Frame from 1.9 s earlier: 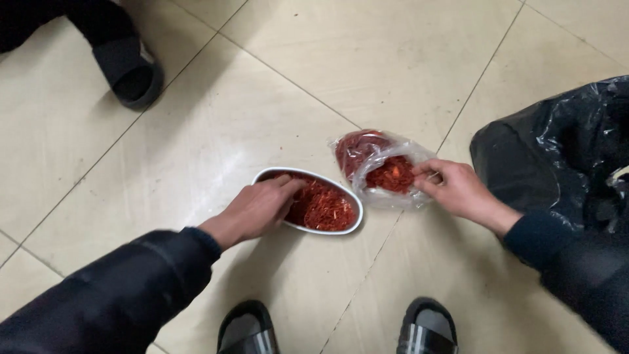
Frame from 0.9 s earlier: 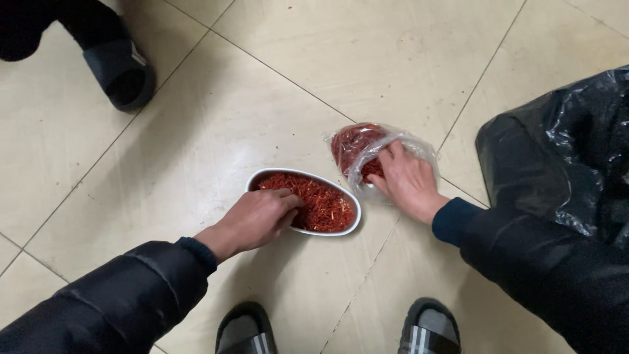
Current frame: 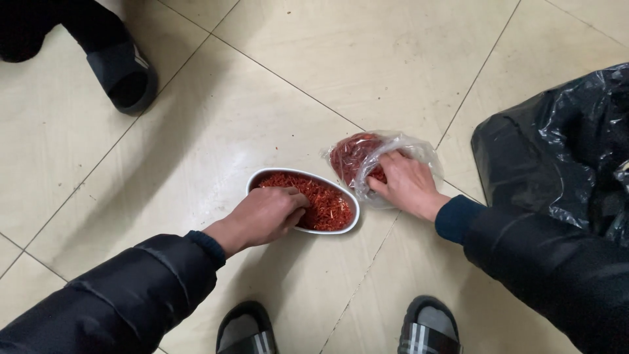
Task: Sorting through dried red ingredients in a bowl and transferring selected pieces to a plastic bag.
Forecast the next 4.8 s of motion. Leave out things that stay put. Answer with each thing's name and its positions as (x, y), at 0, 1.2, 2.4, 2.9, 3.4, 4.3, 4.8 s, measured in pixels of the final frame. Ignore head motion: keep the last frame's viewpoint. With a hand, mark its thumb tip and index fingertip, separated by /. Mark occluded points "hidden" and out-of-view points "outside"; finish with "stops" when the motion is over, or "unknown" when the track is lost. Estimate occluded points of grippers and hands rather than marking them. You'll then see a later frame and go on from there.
left hand: (299, 212)/(300, 211) (321, 202)/(325, 193) (302, 194)/(297, 200) (304, 191)/(302, 195) (295, 191)/(290, 196) (318, 200)/(314, 203) (310, 196)/(304, 204)
right hand: (368, 178)/(382, 166) (334, 187)/(327, 193) (341, 196)/(331, 196) (331, 205)/(325, 200) (341, 190)/(336, 193) (331, 193)/(327, 195) (335, 198)/(331, 196)

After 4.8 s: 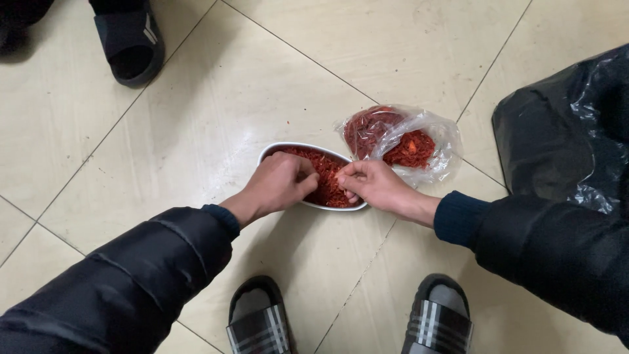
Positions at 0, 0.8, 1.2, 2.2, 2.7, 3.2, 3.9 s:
clump of dried red shreds: (340, 180) (330, 180) (332, 174) (337, 178) (329, 177) stops
left hand: (316, 179)/(310, 187) (327, 188)/(321, 186) (319, 182)/(317, 181) (309, 184)/(309, 187) (321, 181)/(324, 179) (317, 182)/(312, 182) (311, 173)/(307, 177)
right hand: (342, 181)/(338, 179) (336, 181)/(333, 183) (339, 176)/(335, 180) (339, 183)/(336, 182) (340, 179)/(333, 153) (335, 179)/(326, 167) (349, 178)/(331, 171)

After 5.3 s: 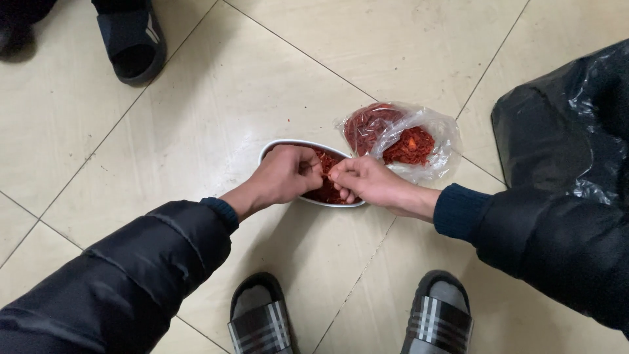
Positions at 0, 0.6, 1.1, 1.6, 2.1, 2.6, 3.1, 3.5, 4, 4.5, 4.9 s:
clump of dried red shreds: hidden hidden hidden hidden hidden (392, 147) (392, 149) (406, 146) (342, 164) (347, 168) (350, 172)
left hand: (320, 179)/(315, 181) (303, 175)/(296, 182) (335, 181)/(337, 168) (285, 173)/(286, 173) (299, 169)/(309, 159) (304, 174)/(308, 167) (302, 172)/(306, 168) (309, 166)/(313, 163) (332, 164)/(338, 162) (330, 166)/(336, 166) (322, 167)/(316, 173)
right hand: (336, 175)/(332, 182) (355, 162)/(336, 170) (347, 156)/(330, 167) (364, 176)/(353, 171) (425, 167)/(421, 156) (384, 154)/(395, 144) (391, 154)/(398, 158) (411, 148)/(405, 147) (353, 163)/(344, 172) (358, 161)/(347, 175) (354, 165)/(347, 180)

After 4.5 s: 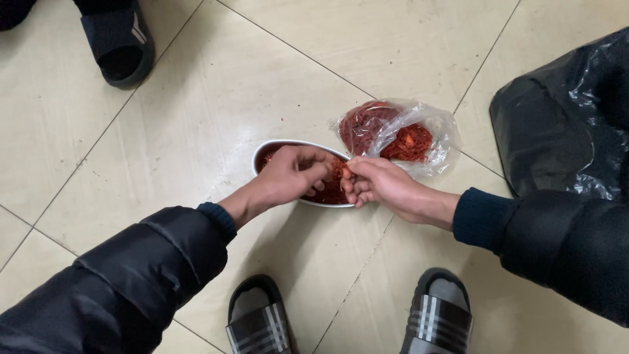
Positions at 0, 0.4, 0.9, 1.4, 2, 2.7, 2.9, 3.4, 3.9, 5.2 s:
clump of dried red shreds: (343, 171) (346, 175) (334, 173) (331, 175) (346, 180) (338, 177) (334, 174) (339, 183) (332, 179) (330, 177)
left hand: (325, 170)/(332, 169) (317, 170)/(311, 176) (325, 175)/(328, 171) (328, 182)/(323, 182) (308, 169)/(306, 172) (318, 180)/(322, 182) (327, 177)/(328, 175) (313, 173)/(315, 172) (316, 179)/(321, 175) (318, 182)/(321, 172)
right hand: (354, 164)/(343, 178) (350, 168)/(343, 183) (342, 171)/(335, 176) (340, 176)/(335, 187) (351, 176)/(343, 190) (345, 175)/(338, 182) (341, 176)/(336, 184) (342, 180)/(336, 190) (342, 178)/(334, 184) (340, 180)/(335, 178)

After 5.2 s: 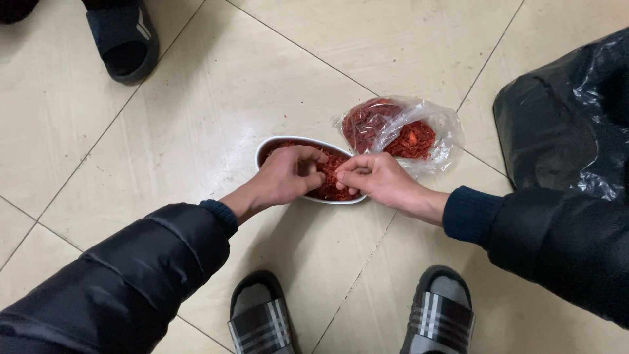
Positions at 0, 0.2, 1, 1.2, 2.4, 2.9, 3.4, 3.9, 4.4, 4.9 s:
clump of dried red shreds: hidden hidden hidden hidden hidden hidden (394, 150) (409, 142) (388, 156) (344, 167)
left hand: (319, 180)/(322, 170) (320, 178)/(322, 178) (302, 180)/(301, 180) (302, 176)/(302, 174) (309, 170)/(301, 177) (306, 177)/(298, 181) (304, 177)/(301, 178) (305, 174)/(301, 178) (338, 166)/(347, 152) (332, 167)/(338, 164)
right hand: (341, 179)/(336, 176) (341, 177)/(336, 176) (339, 183)/(338, 184) (336, 182)/(336, 178) (436, 154)/(435, 140) (383, 157)/(395, 149) (396, 154)/(402, 144) (414, 153)/(412, 141) (398, 155)/(390, 146) (351, 164)/(342, 153)

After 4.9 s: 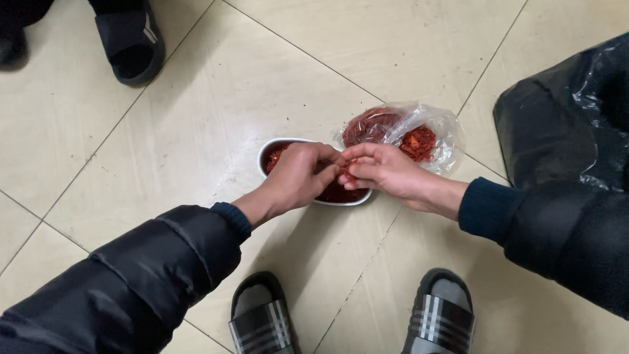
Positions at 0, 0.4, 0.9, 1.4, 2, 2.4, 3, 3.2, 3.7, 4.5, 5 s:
clump of dried red shreds: (345, 171) (343, 173) (341, 171) (350, 170) (339, 171) (339, 171) (338, 173) (336, 169) (340, 172) (330, 175) (332, 175)
left hand: (333, 172)/(340, 168) (336, 180)/(338, 174) (329, 175)/(325, 177) (311, 173)/(303, 181) (326, 177)/(325, 181) (329, 177)/(324, 183) (322, 179)/(322, 178) (329, 177)/(332, 169) (323, 175)/(321, 181) (314, 175)/(311, 188) (325, 181)/(324, 183)
right hand: (352, 168)/(344, 157) (350, 167)/(342, 158) (347, 176)/(340, 162) (355, 178)/(344, 165) (339, 183)/(339, 162) (337, 184)/(336, 162) (344, 184)/(337, 165) (339, 186)/(339, 158) (351, 168)/(337, 168) (343, 173)/(335, 172) (342, 173)/(335, 168)

